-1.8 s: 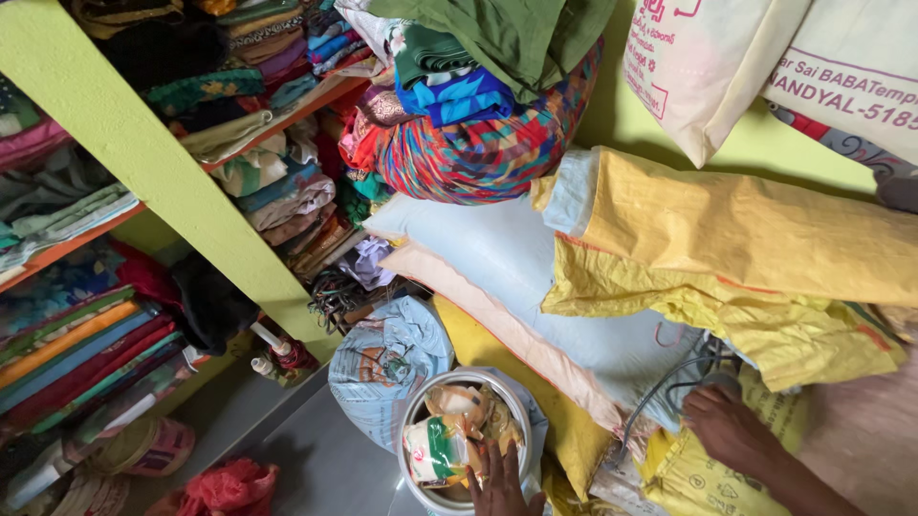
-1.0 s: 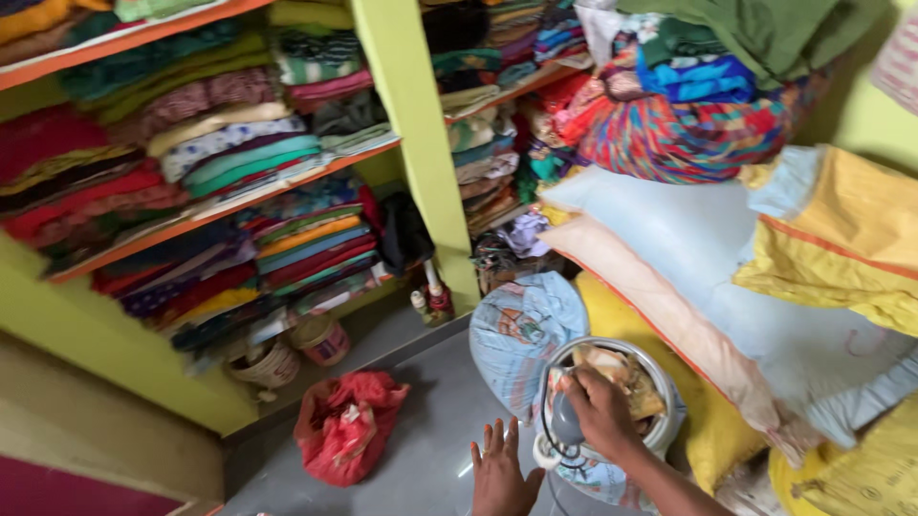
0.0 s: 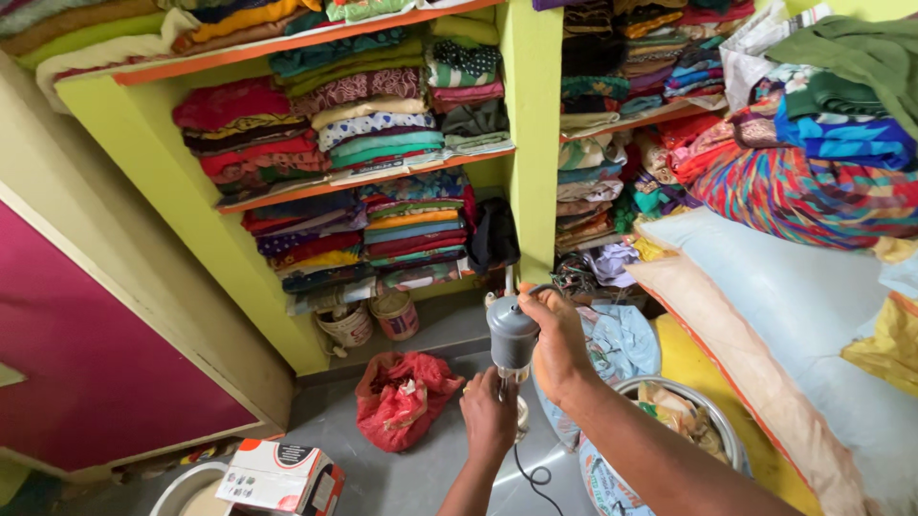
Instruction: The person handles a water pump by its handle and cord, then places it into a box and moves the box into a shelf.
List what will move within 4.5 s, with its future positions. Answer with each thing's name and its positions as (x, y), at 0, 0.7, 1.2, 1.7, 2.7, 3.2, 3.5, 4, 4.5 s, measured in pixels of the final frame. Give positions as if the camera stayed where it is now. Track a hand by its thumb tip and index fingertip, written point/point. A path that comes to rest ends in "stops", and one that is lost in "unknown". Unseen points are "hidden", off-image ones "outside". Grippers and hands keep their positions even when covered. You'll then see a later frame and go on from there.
grey immersion heater (water pump) with coil and cord: (511, 370) (493, 387) (509, 396) (471, 390) (441, 387) (432, 389) (417, 375) (397, 370) (352, 371)
left hand: (515, 380)/(504, 379) (494, 387)/(504, 392) (508, 390)/(524, 398) (460, 380)/(476, 381) (422, 388)/(442, 374) (448, 379)/(461, 374) (420, 364)/(438, 348) (397, 358)/(411, 341) (367, 355)/(379, 348)
right hand: (527, 296)/(520, 293) (547, 353)/(543, 343) (528, 384)/(525, 382) (514, 410)/(512, 407) (510, 480)/(514, 437) (531, 403)/(535, 420) (527, 392)/(539, 408) (513, 422)/(518, 431) (517, 457)/(533, 457)

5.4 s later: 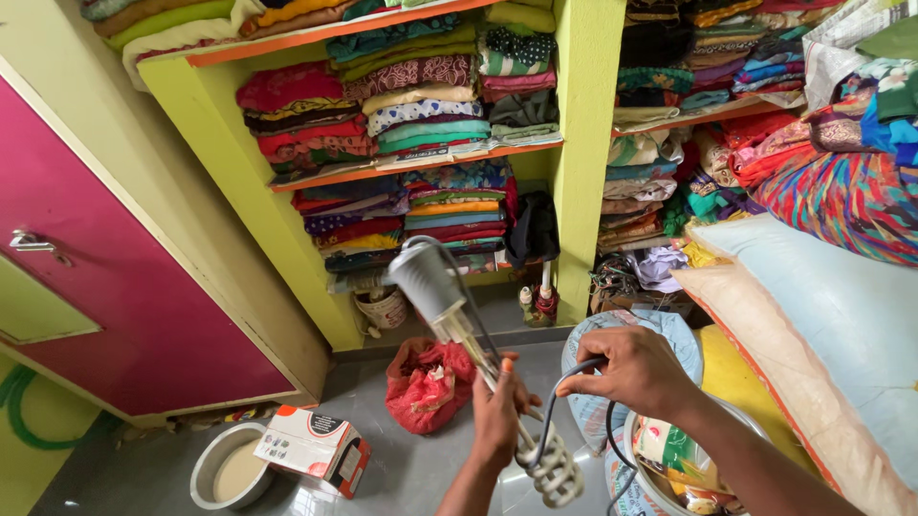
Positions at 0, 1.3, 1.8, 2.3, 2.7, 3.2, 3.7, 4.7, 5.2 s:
grey immersion heater (water pump) with coil and cord: (483, 365) (523, 411) (458, 377) (407, 359) (449, 361) (521, 413) (514, 419) (484, 376) (532, 501)
left hand: (506, 363)/(513, 359) (535, 395)/(556, 407) (469, 360)/(508, 349) (433, 352)/(430, 347) (453, 366)/(450, 354) (526, 433)/(524, 393) (493, 428)/(484, 414) (506, 424)/(502, 413) (495, 501)/(514, 485)
right hand: (560, 391)/(598, 370) (590, 369)/(611, 385) (546, 434)/(545, 425) (536, 446)/(550, 444) (550, 420)/(565, 413) (604, 365)/(625, 350) (560, 404)/(589, 386) (572, 441)/(601, 462) (571, 396)/(602, 367)

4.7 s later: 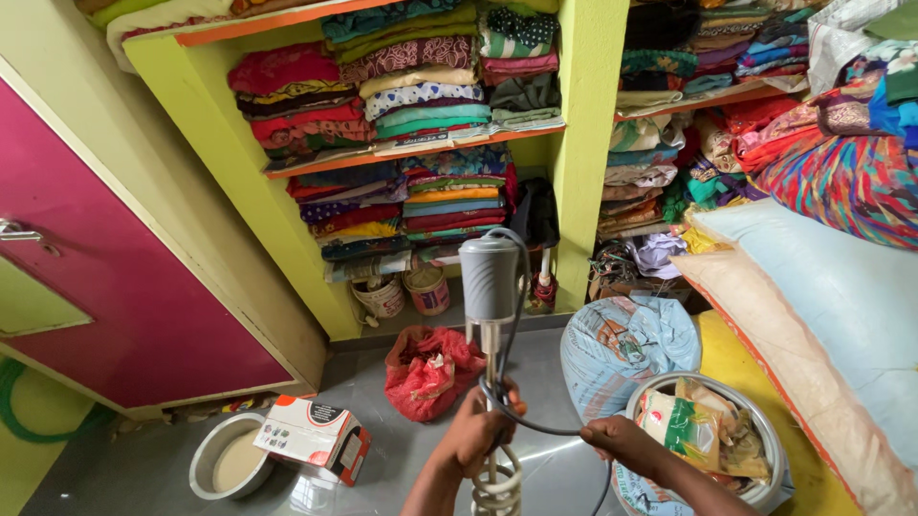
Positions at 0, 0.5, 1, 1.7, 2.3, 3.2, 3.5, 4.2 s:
grey immersion heater (water pump) with coil and cord: (492, 365) (545, 489) (468, 408) (461, 361) (399, 361) (485, 376) (501, 386) (506, 398)
left hand: (518, 413)/(513, 402) (508, 490)/(526, 474) (457, 421)/(454, 415) (489, 396)/(493, 362) (408, 335)/(424, 330) (510, 397)/(493, 369) (525, 403)/(514, 376) (523, 416)/(519, 386)
right hand: (581, 428)/(610, 449) (582, 384)/(612, 354) (528, 411)/(552, 407) (583, 400)/(600, 425) (542, 437)/(561, 452) (560, 391)/(570, 382) (582, 375)/(593, 368) (600, 371)/(607, 362)

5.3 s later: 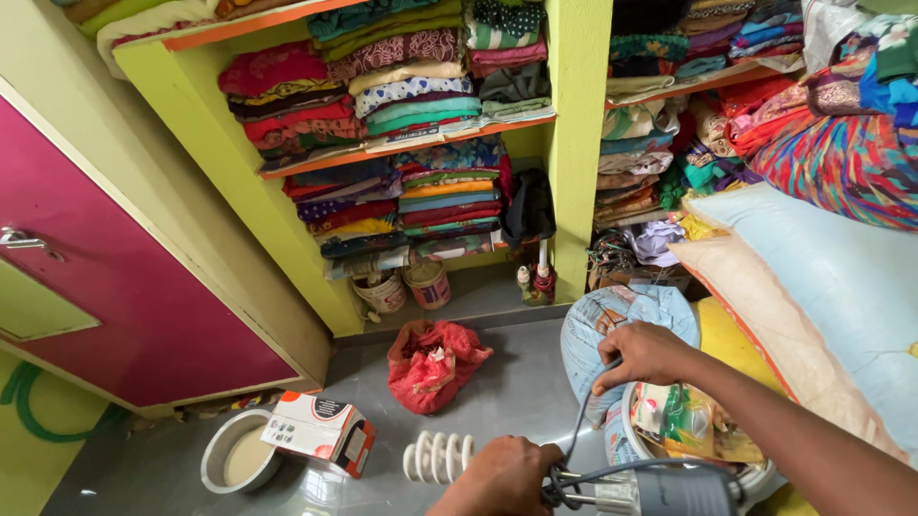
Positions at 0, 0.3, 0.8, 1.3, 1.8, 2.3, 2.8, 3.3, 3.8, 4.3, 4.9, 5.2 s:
grey immersion heater (water pump) with coil and cord: (562, 484) (514, 431) (463, 371) (470, 350) (517, 444) (458, 378) (464, 370) (426, 360) (452, 364) (483, 363) (406, 317) (431, 323)
left hand: (541, 503)/(549, 464) (500, 442)/(496, 422) (472, 386)/(455, 375) (487, 374)/(486, 352) (489, 449)/(498, 426) (446, 396)/(441, 371) (463, 390)/(436, 346) (450, 371)/(419, 361) (471, 388)/(463, 368) (502, 388)/(501, 355) (427, 308)/(426, 286) (459, 327)/(433, 312)
right hand: (598, 394)/(629, 371) (549, 407)/(558, 395) (547, 454)/(552, 450) (569, 444)/(588, 464) (547, 311)/(581, 290) (507, 311)/(543, 309) (541, 333)/(578, 338) (531, 453)/(561, 448) (590, 353)/(620, 354) (575, 348)/(598, 358) (495, 412)/(503, 411) (488, 436)/(494, 423)

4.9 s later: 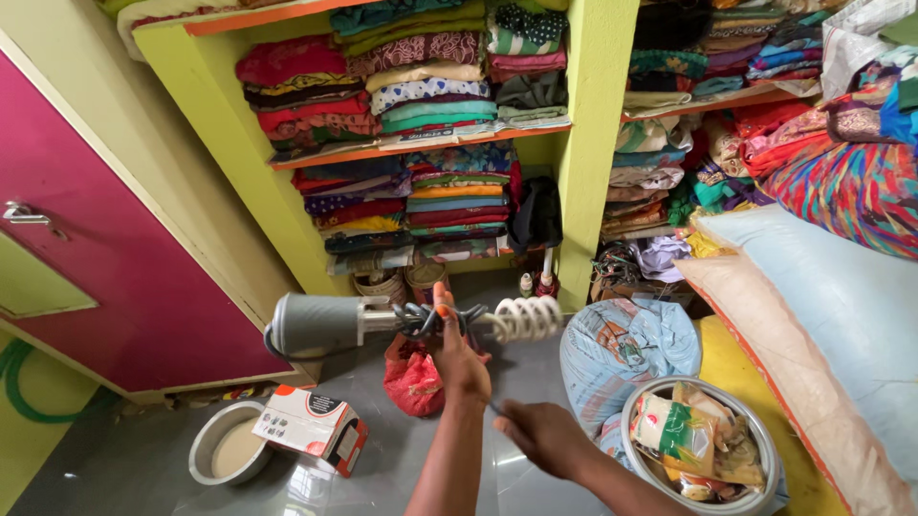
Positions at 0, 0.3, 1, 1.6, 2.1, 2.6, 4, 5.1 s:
grey immersion heater (water pump) with coil and cord: (416, 320) (441, 327) (509, 380) (542, 403) (549, 394) (543, 393) (535, 404) (542, 416)
left hand: (439, 312)/(437, 290) (468, 333)/(442, 317) (526, 410)/(514, 366) (514, 423)/(562, 429) (530, 397)/(555, 394) (562, 422)/(507, 362) (545, 451)/(527, 402) (550, 462)/(538, 409)
right hand: (501, 422)/(509, 421) (495, 446)/(502, 433) (560, 386)/(572, 370) (560, 404)/(537, 381) (558, 396)/(555, 381) (543, 389)/(558, 374) (616, 358)/(609, 348) (607, 368)/(612, 335)

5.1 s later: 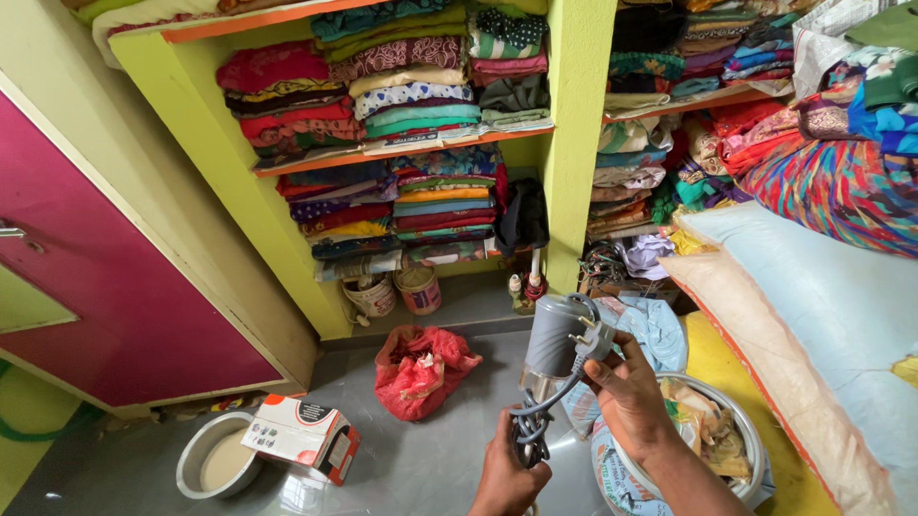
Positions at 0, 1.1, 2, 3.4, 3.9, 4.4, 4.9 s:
left hand: (540, 461)/(527, 409) (531, 439)/(504, 381) (513, 444)/(499, 383) (511, 465)/(503, 415) (510, 462)/(506, 412) (505, 446)/(503, 405) (506, 444)/(504, 403)
right hand: (593, 366)/(598, 334) (583, 360)/(597, 334) (603, 354)/(600, 347) (592, 386)/(598, 377) (600, 388)/(606, 382) (607, 399)/(606, 401) (601, 387)/(596, 392)

